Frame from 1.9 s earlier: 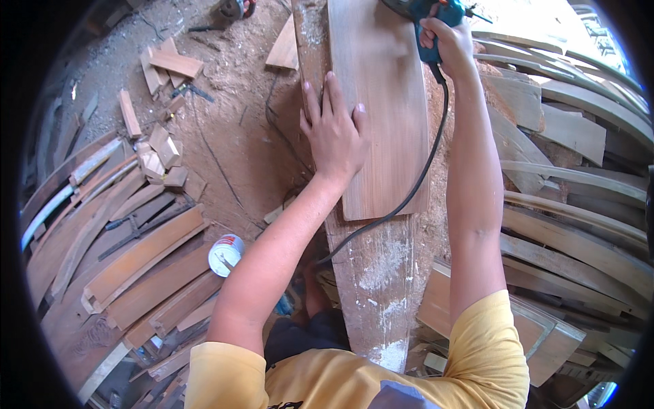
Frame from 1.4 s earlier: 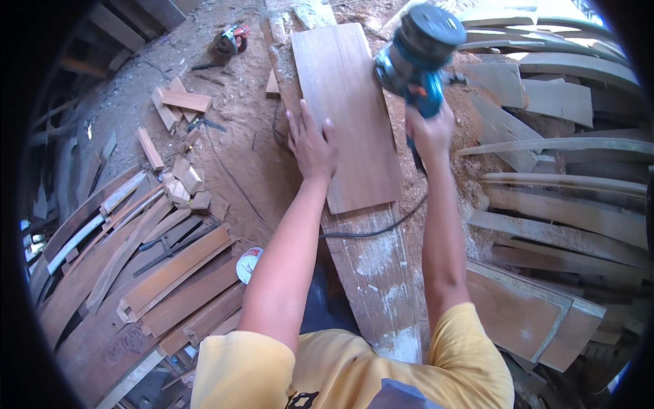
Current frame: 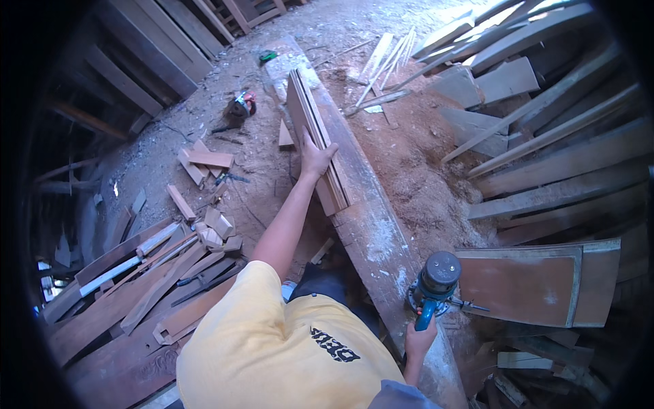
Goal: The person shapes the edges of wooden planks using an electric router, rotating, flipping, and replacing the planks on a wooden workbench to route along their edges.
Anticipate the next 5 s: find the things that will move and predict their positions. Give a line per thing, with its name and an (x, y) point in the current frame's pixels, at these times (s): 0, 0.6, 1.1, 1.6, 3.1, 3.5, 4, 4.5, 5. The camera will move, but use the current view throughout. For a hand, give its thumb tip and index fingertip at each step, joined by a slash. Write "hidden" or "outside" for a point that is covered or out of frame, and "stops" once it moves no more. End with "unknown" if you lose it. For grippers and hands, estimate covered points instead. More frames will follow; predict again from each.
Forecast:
teal and grey electric router: (434, 286) (422, 284) (425, 286) (424, 277) (428, 285) (430, 268) (413, 199) (414, 195) (407, 184)
wide wooden plank: (317, 138) (309, 139) (308, 147) (328, 172) (349, 140) (346, 143) (359, 156) stops
left hand: (338, 145)/(301, 124) (321, 144)/(288, 118) (300, 149)/(283, 132) (318, 154)/(337, 152) (370, 213)/(392, 187) (367, 185)/(365, 157) (335, 153)/(315, 149) stops
right hand: (413, 323)/(421, 310) (401, 321)/(408, 308) (400, 320)/(409, 308) (403, 313)/(409, 302) (402, 316)/(411, 308) (415, 307)/(421, 297) (416, 244)/(419, 237) (416, 239)/(418, 235) (409, 230)/(412, 226)

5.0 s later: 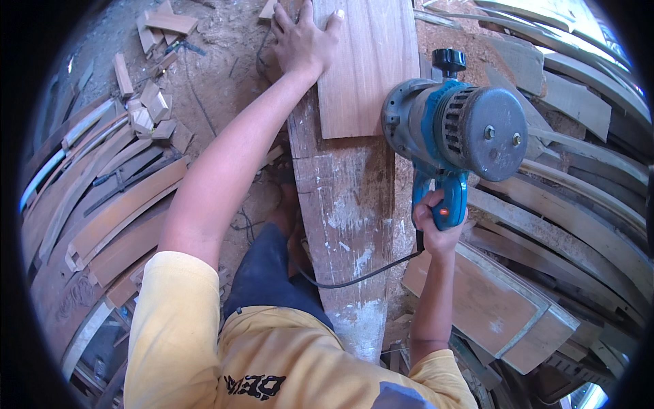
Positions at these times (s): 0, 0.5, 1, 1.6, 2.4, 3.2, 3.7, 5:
teal and grey electric router: (452, 129) (453, 98) (448, 57) (439, 12) outside outside outside (455, 152)
right hand: (420, 208)/(428, 204) (423, 182)/(432, 175) (425, 140)/(433, 129) (424, 91)/(432, 77) (416, 30)/(423, 17) outside outside (423, 222)/(428, 220)

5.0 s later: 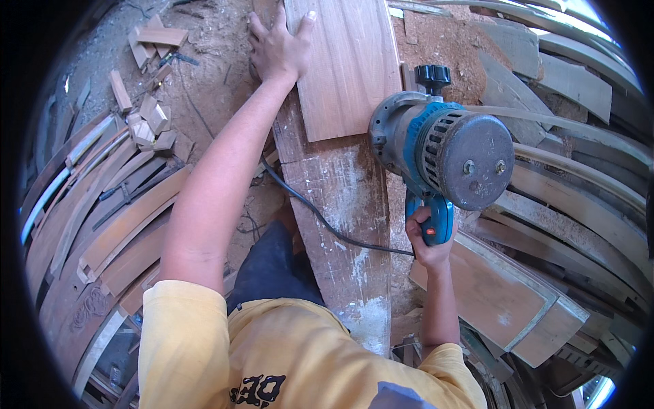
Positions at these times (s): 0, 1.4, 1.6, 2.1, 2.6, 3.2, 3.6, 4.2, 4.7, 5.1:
teal and grey electric router: (439, 148) outside outside (469, 99) (398, 296) (374, 342) (345, 362) (359, 325) (331, 248) (301, 245)
wide wooden plank: (345, 56) (345, 56) (345, 56) (345, 56) (342, 4) outside outside (253, 4) (258, 5) (157, 57)
left hand: (312, 16)/(276, 4) (306, 11)/outside (305, 8)/outside outside (426, 74)/(426, 31) (218, 157)/(216, 131) (155, 166)/(117, 97) (176, 86)/(161, 35) (198, 16)/outside (99, 77)/(116, 44)
right hand: (411, 222)/(415, 220) outside outside (425, 201)/(441, 171) (349, 338)/(365, 330) (330, 365)/(343, 358) (310, 373)/(324, 364) (304, 346)/(323, 333) (282, 301)/(304, 280) (262, 284)/(285, 266)

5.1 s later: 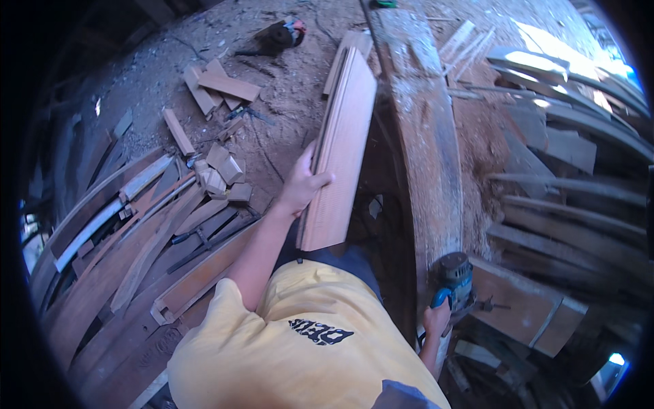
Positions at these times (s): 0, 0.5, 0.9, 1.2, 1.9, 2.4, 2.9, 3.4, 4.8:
teal and grey electric router: (453, 282) hidden hidden hidden hidden (448, 271) (459, 296) (457, 298) (466, 294)
wide wooden plank: (339, 153) (315, 81) (334, 72) stops
narrow thick wooden plank: (229, 86) (229, 86) (229, 86) (245, 89) (232, 85) (272, 92) (428, 208) (406, 185) (435, 197)
left hand: (332, 174)/(327, 138) (337, 79)/(327, 68) (271, 108)/(269, 114) (251, 90)/(253, 96) (239, 91)/(238, 97) (247, 152)/(271, 146) (404, 249)/(402, 230) (391, 229)/(373, 196) (409, 209)/(432, 199)

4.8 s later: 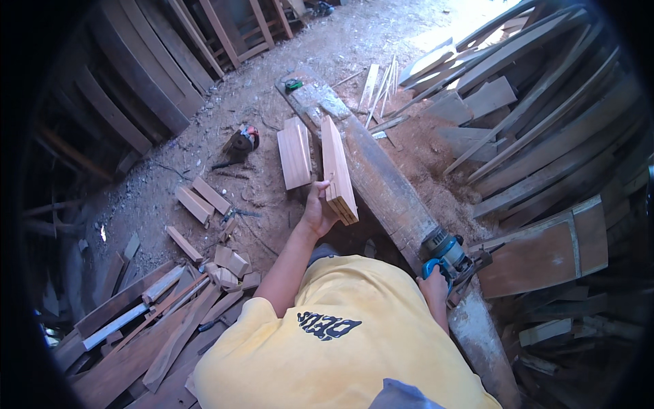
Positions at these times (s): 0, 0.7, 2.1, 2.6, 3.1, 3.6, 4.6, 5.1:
teal and grey electric router: (446, 255) (441, 254) (446, 242) (437, 241) (451, 237) (477, 212) (455, 205) (452, 203)
narrow thick wooden plank: (338, 170) (312, 173) (373, 165) (376, 162) (380, 160) (388, 167) (396, 182) (394, 175)
left hand: (327, 183)/(347, 179) (289, 183)/(317, 176) (397, 185)/(374, 165) (398, 166)/(377, 152) (393, 162)/(372, 149) (405, 186)/(388, 163) stops
right hand: (418, 278)/(435, 270) (414, 277)/(431, 268) (421, 267)/(435, 260) (420, 269)/(430, 262) (449, 265)/(454, 256) (480, 248)/(483, 238) (461, 239)/(462, 235) (456, 237)/(459, 231)

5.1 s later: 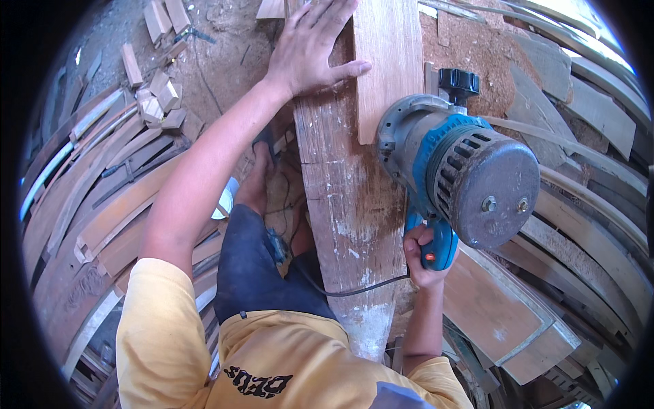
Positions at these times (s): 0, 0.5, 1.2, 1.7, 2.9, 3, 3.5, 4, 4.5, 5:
teal and grey electric router: (455, 169) (453, 147) (451, 103) (451, 75) outside outside outside outside outside outside
left hand: (367, 69)/outside (363, 67)/(340, 1) (349, 60)/outside (348, 56)/outside (343, 54)/outside unknown
right hand: (407, 240)/(421, 239) (408, 222)/(420, 218) (411, 209)/(427, 202) (415, 183)/(432, 173) (415, 90)/(431, 74) (415, 80)/(431, 63) (402, 41)/(418, 25) (403, 15)/outside outside outside

